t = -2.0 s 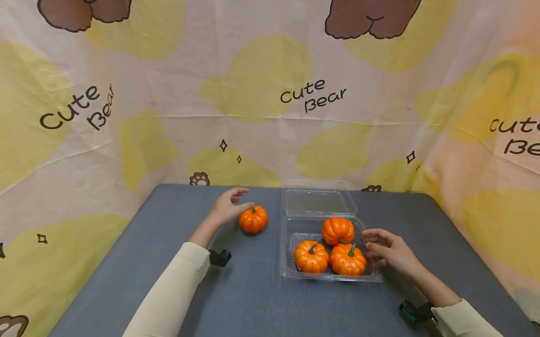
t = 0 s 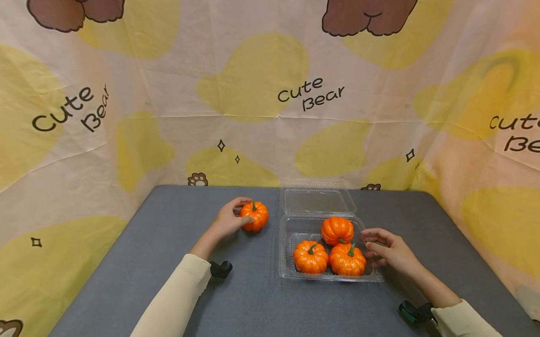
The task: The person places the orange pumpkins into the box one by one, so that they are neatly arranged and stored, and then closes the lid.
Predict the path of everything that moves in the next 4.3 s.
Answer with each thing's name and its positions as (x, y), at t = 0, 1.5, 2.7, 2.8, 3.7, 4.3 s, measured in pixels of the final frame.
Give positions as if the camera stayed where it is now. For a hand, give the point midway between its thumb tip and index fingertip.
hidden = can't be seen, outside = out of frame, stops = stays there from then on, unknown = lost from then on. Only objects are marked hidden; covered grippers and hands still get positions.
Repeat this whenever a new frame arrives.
small orange pumpkin: (254, 216) (295, 215) (306, 227) stops
left hand: (249, 210) (292, 212) (303, 227) (303, 227) (300, 224) (301, 230)

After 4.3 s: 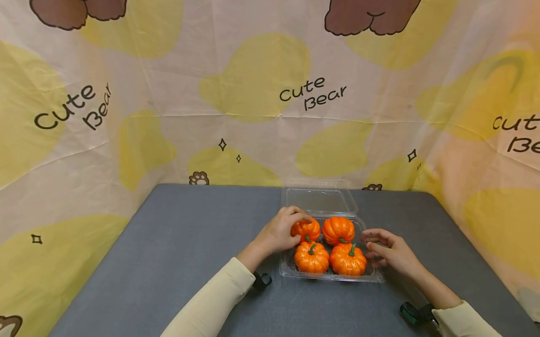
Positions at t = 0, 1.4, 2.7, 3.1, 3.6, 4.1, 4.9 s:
clear plastic box with hinged lid: (325, 231) (325, 231) (325, 223) (325, 220) (326, 219) (326, 220) (329, 231)
left hand: (302, 229) (285, 203) (283, 198) (282, 194) (281, 193) (281, 196) (279, 214)
right hand: (362, 240) (363, 240) (363, 240) (369, 247) (369, 254) stops

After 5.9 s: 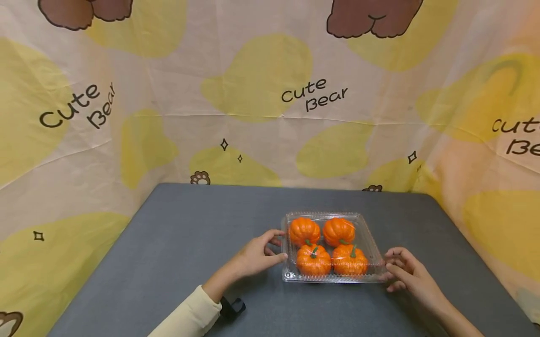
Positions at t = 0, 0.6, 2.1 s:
left hand: (284, 245) (284, 264) (284, 270)
right hand: (383, 262) (377, 273) (379, 274)

